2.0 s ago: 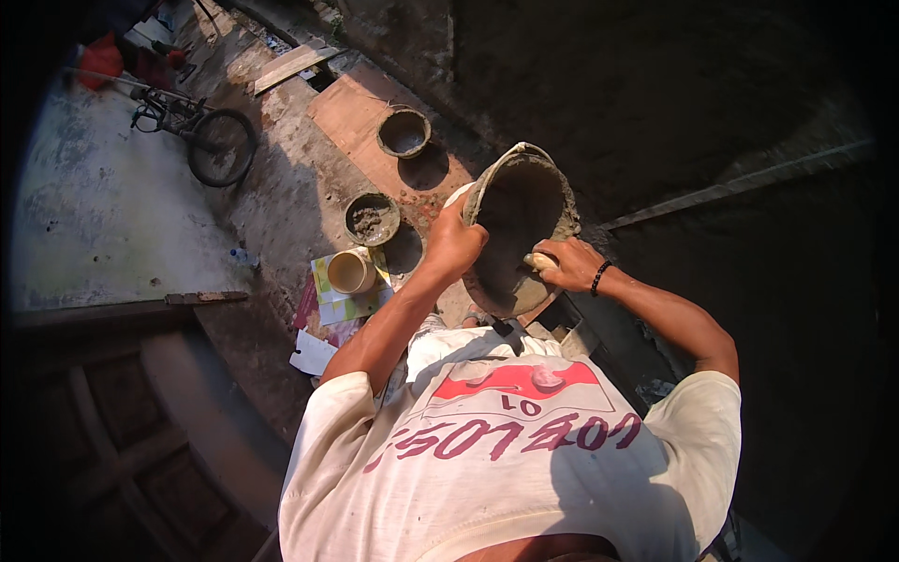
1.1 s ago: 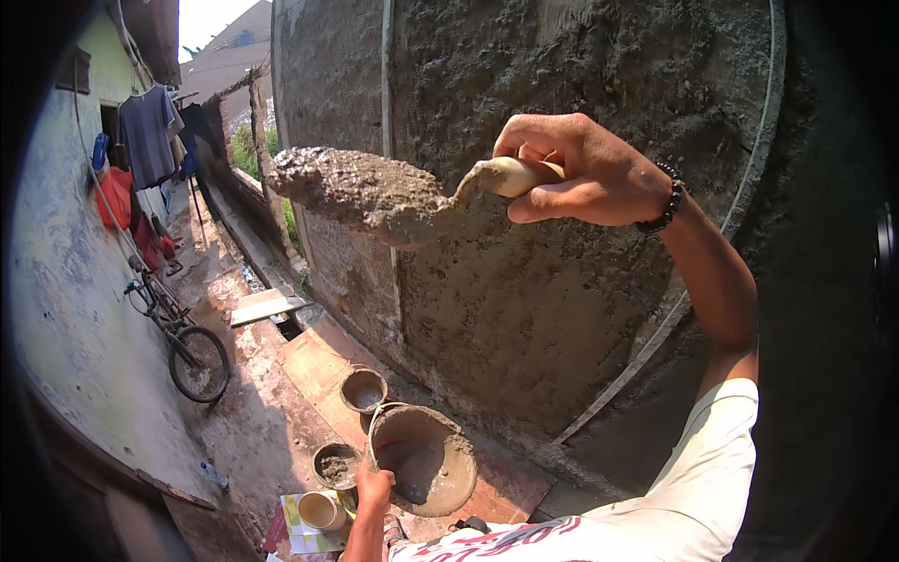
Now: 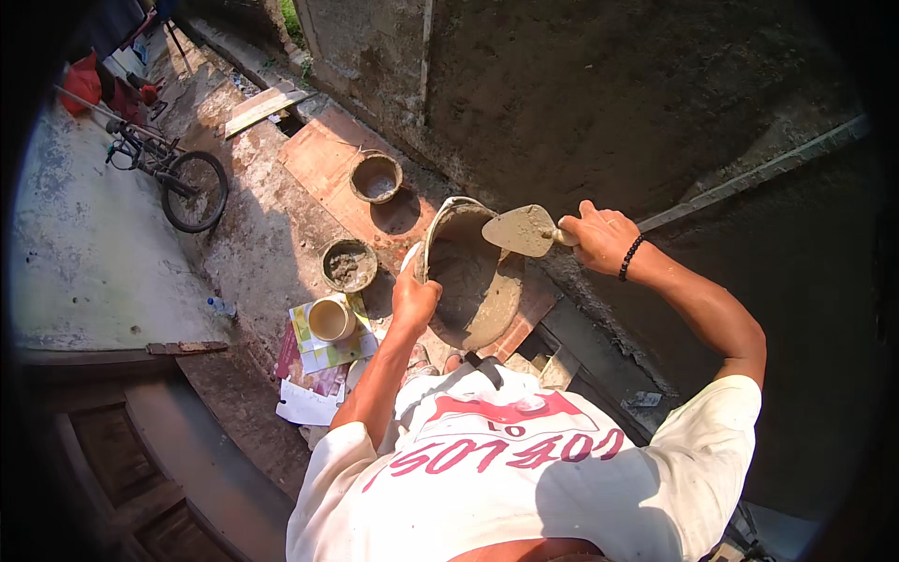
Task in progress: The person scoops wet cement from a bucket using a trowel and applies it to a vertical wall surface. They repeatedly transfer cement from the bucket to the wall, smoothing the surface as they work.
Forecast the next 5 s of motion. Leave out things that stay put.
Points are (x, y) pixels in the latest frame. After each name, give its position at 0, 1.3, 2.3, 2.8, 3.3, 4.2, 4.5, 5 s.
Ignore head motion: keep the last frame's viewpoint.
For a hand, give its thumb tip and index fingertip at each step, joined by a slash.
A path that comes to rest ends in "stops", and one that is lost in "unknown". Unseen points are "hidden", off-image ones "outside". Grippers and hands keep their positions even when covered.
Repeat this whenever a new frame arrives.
white cement-coated bucket: (471, 274) (427, 275) (386, 305) (409, 304) (411, 297) (408, 296) (411, 306) (406, 282)
wooden-handled metal trowel: (542, 232) (471, 246) hidden (535, 207) (446, 306) (474, 282) (462, 307) (441, 299)
left hand: (429, 292)/(423, 253) (386, 295)/(376, 255) (365, 333)/(339, 309) (379, 331)/(360, 299) (387, 334)/(368, 298) (379, 325)/(367, 277) (381, 321)/(378, 267) (369, 313)/(360, 269)
right hand: (581, 244)/(569, 223) (512, 261)/(502, 234) unknown

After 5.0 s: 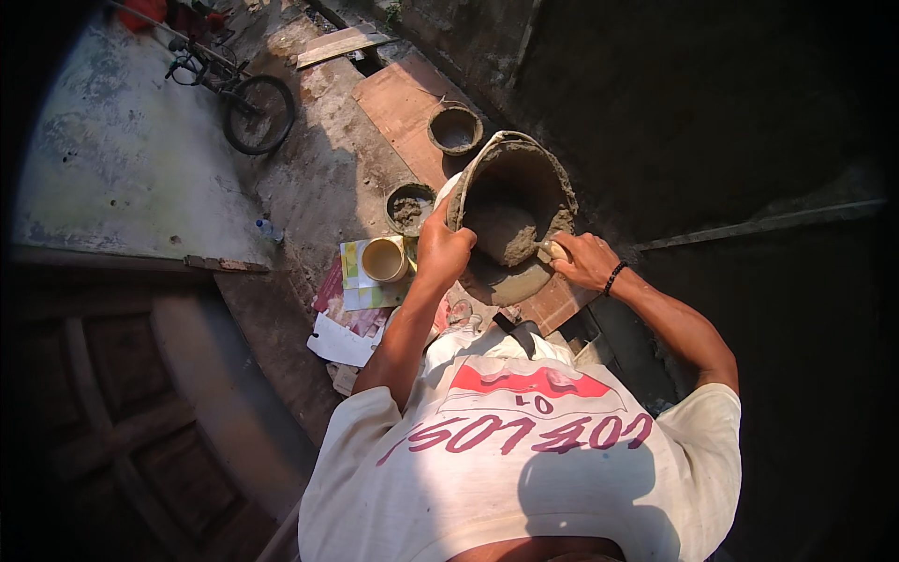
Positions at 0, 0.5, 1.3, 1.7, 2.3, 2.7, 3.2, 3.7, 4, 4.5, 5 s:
white cement-coated bucket: (510, 216) (485, 201) (485, 219) (495, 228) (534, 206) (522, 206) (521, 209) (527, 209) (524, 213) (521, 213) (532, 212)
wooden-handled metal trowel: (532, 246) (600, 96) hidden (778, 67) (575, 228) (523, 233) (541, 226) (555, 236) (594, 218) (602, 238) (556, 230)
left hand: (466, 239)/(464, 194) (443, 225)/(433, 189) (451, 249)/(433, 233) (464, 249)/(451, 217) (499, 237)/(485, 205) (485, 237)/(477, 201) (481, 234)/(476, 194) (491, 234)/(482, 193) (489, 239)/(480, 198) (489, 241)/(480, 204) (491, 240)/(485, 193)
right hand: (557, 263)/(556, 247) (646, 141)/(646, 100) unknown

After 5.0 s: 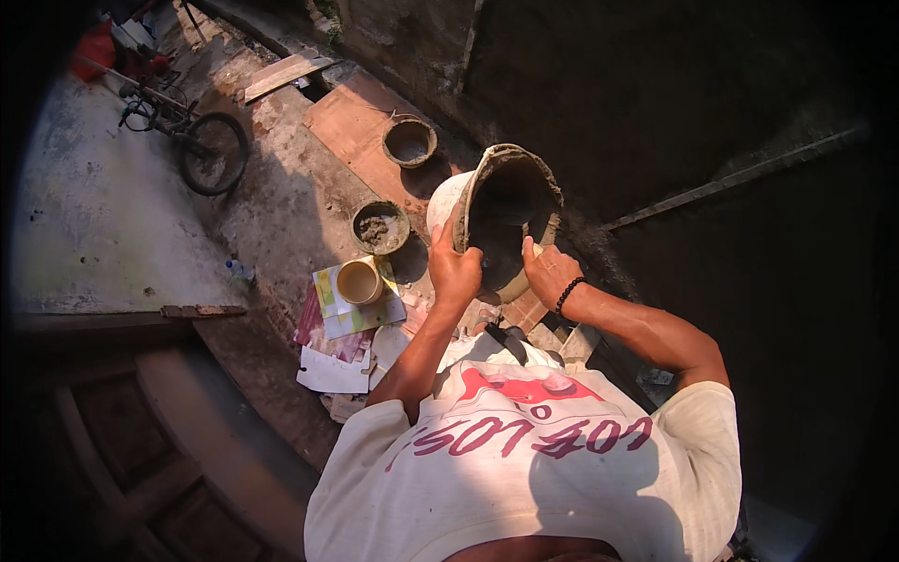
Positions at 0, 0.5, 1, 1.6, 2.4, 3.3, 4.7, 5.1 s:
white cement-coated bucket: (503, 221) (504, 231) (534, 233) (532, 204) (485, 203) (511, 245) (521, 242) (527, 248)
wooden-handled metal trowel: (527, 233) (563, 215) (550, 261) (547, 235) hidden (717, 89) (535, 261) (583, 225)
left hand: (467, 254)/(455, 209) (472, 248)/(471, 203) (496, 241)/(499, 195) (492, 234)/(482, 193) (458, 238)/(431, 206) (486, 271)/(470, 243) (478, 274)/(469, 235) (496, 264)/(485, 226)
right hand: (539, 270)/(532, 241) (543, 235)/(550, 228) (565, 275)/(566, 262) (567, 248)/(567, 237) unknown

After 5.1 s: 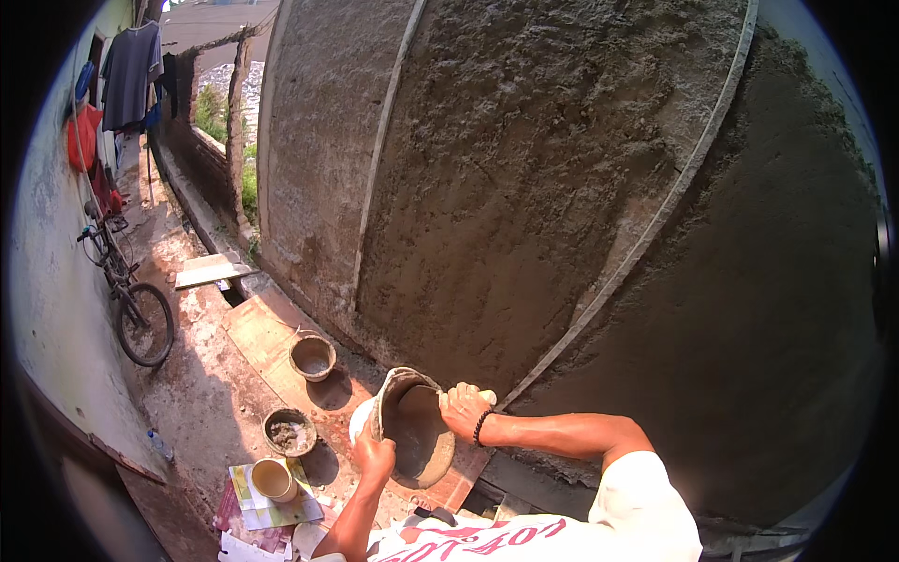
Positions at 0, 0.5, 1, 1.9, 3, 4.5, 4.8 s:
white cement-coated bucket: (410, 427) (398, 414) (370, 410) (320, 369) (294, 405) (330, 379) (339, 379)
wooden-handled metal trowel: (452, 400) (436, 423) (393, 438) (361, 343) (601, 36) (355, 400) (354, 383)
left hand: (386, 443)/(373, 415) (376, 435)/(370, 396) (346, 435)/(331, 397) (305, 400)/(282, 377) (286, 428)/(260, 416) (302, 410)/(291, 385) (312, 411)/(300, 386)
right hand: (451, 412)/(452, 401) (442, 427)/(450, 419) (402, 447)/(402, 434) (395, 350)/(391, 331) (597, 47)/(597, 55) (386, 406)/(366, 399) (386, 398)/(365, 387)

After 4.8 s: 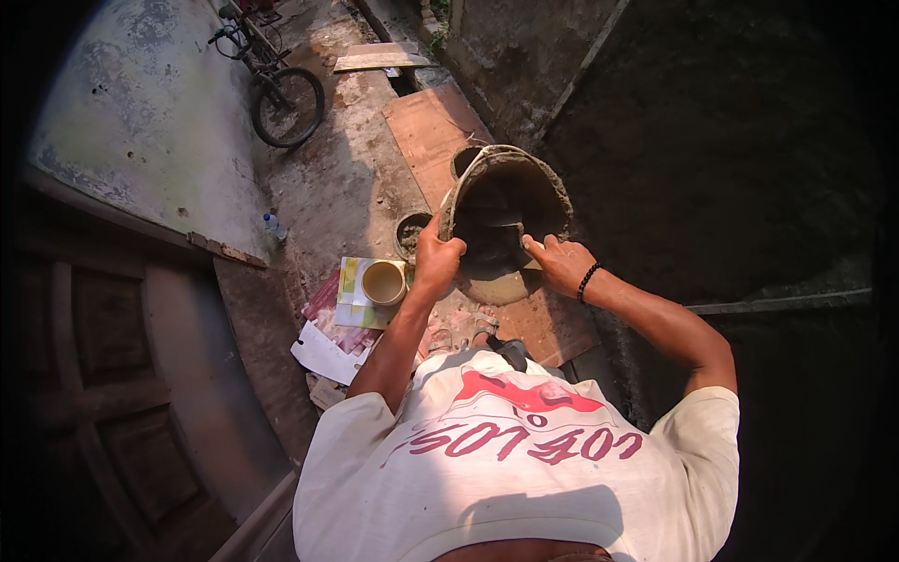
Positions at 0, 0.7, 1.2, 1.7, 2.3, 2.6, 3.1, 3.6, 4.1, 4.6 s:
white cement-coated bucket: (506, 222) (508, 230) (505, 232) (499, 239) (497, 236) (506, 227) (506, 229) (509, 232) (503, 231) (507, 219)
wooden-handled metal trowel: (521, 230) (525, 216) (525, 238) (521, 260) (528, 239) (554, 242) (566, 251) (544, 211) (532, 254) (532, 253)
left hand: (459, 249)/(454, 213) (462, 250)/(461, 212) (465, 253)/(464, 216) (468, 259)/(463, 222) (468, 256)/(458, 221) (472, 250)/(463, 214) (474, 256)/(460, 221) (478, 263)/(467, 217) (467, 261)/(456, 215) (469, 253)/(456, 212)
right hand: (549, 263)/(531, 240) (551, 262)/(533, 235) (546, 274)/(532, 251) (545, 291)/(530, 270) (561, 280)/(543, 255) (566, 291)/(554, 258) (579, 300)/(572, 268) (563, 269)/(552, 237) (551, 290)/(546, 272) (553, 292)/(551, 270)

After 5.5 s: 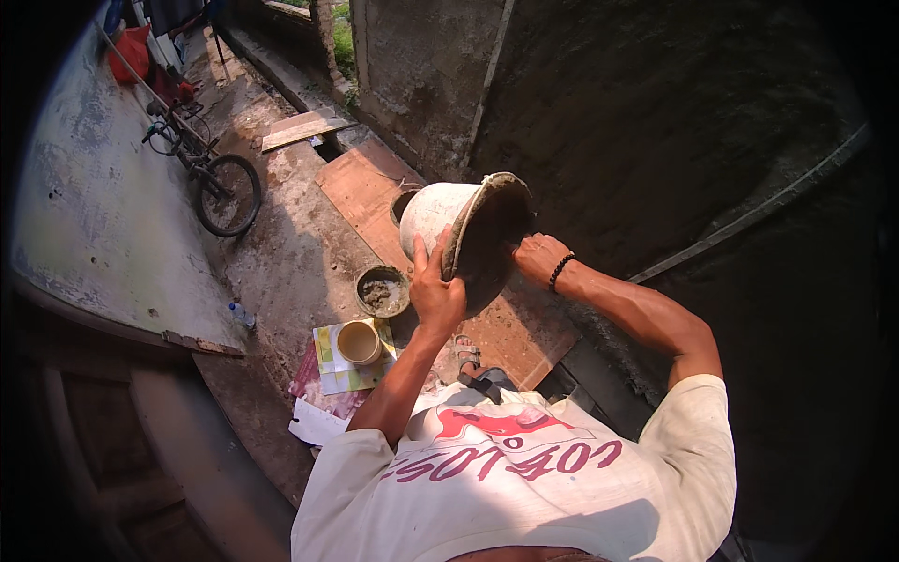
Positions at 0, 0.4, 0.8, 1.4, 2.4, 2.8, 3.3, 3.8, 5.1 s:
white cement-coated bucket: (472, 237) (488, 240) (487, 231) (467, 223) (458, 282) (495, 257) (487, 250) (477, 271) (473, 275)
wooden-handled metal trowel: (511, 250) (494, 280) (498, 258) (519, 217) (739, 47) (577, 260) (488, 267) (486, 241) (493, 269)
left hand: (451, 279)/(446, 227) (460, 272)/(460, 224) (448, 265)/(437, 227) (433, 253)/(418, 217) (439, 314)/(405, 297) (471, 296)/(454, 274) (462, 296)/(446, 272) (439, 308)/(428, 277) (435, 305)/(422, 269)
right hand: (525, 263)/(521, 259) (507, 291)/(499, 269) (516, 273)/(514, 251) (547, 237)/(544, 212) (746, 62)/(746, 63) (600, 269)/(602, 267) (490, 286)/(486, 270) (525, 265)/(502, 250) (520, 300)/(501, 277)

